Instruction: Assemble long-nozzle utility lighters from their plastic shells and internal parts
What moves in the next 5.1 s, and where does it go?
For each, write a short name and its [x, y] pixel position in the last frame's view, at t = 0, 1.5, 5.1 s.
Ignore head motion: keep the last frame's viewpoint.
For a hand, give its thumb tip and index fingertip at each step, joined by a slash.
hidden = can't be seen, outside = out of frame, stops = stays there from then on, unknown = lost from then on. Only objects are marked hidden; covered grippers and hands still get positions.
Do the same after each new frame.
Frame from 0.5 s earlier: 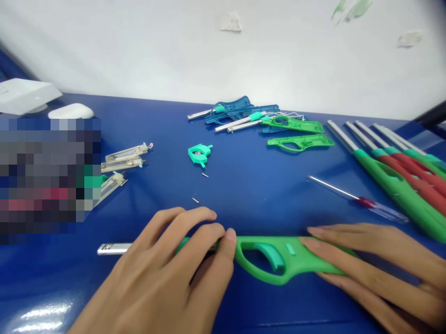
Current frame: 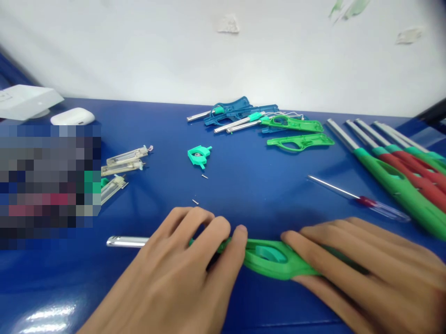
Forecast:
green long-nozzle lighter: [252, 256] [262, 257] [236, 250]
left hand: [218, 243]/[237, 249] [222, 264]/[251, 236] [173, 206]/[193, 197]

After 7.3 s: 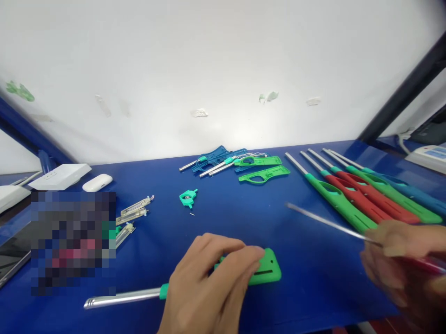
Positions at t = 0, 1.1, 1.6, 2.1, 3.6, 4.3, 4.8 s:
left hand: [235, 261]/[258, 254] [241, 264]/[264, 264] [247, 268]/[270, 258] [264, 254]/[288, 237] [263, 272]/[274, 254] stops

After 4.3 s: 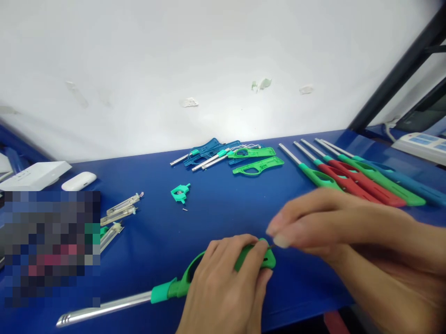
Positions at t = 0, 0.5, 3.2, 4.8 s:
green long-nozzle lighter: [188, 277] [189, 276] [200, 274] [201, 261]
screwdriver with red and clear handle: [285, 233] [282, 235] [276, 199] [262, 188]
left hand: [259, 263]/[271, 245] [259, 264]/[270, 246] [251, 250]/[263, 249] [160, 271]/[194, 256]
right hand: [292, 228]/[268, 236] [274, 226]/[280, 227] [292, 210]/[279, 208] [232, 282]/[220, 250]

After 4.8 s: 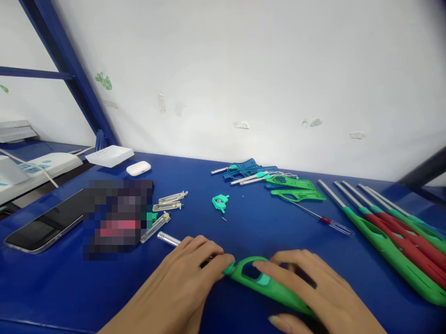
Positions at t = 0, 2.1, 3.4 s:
green long-nozzle lighter: [245, 273] hidden [229, 264]
right hand: [282, 306]/[266, 268] [74, 106]/[97, 131] [198, 203]/[219, 218]

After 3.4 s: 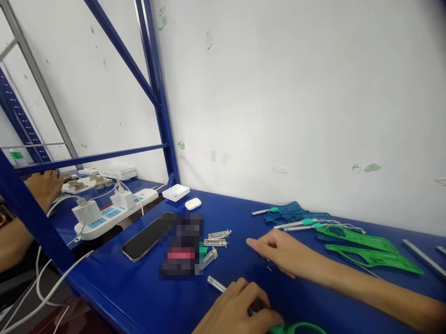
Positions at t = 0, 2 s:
green long-nozzle lighter: [279, 328] outside
left hand: outside/[278, 319] outside
right hand: [244, 243]/[265, 263] outside

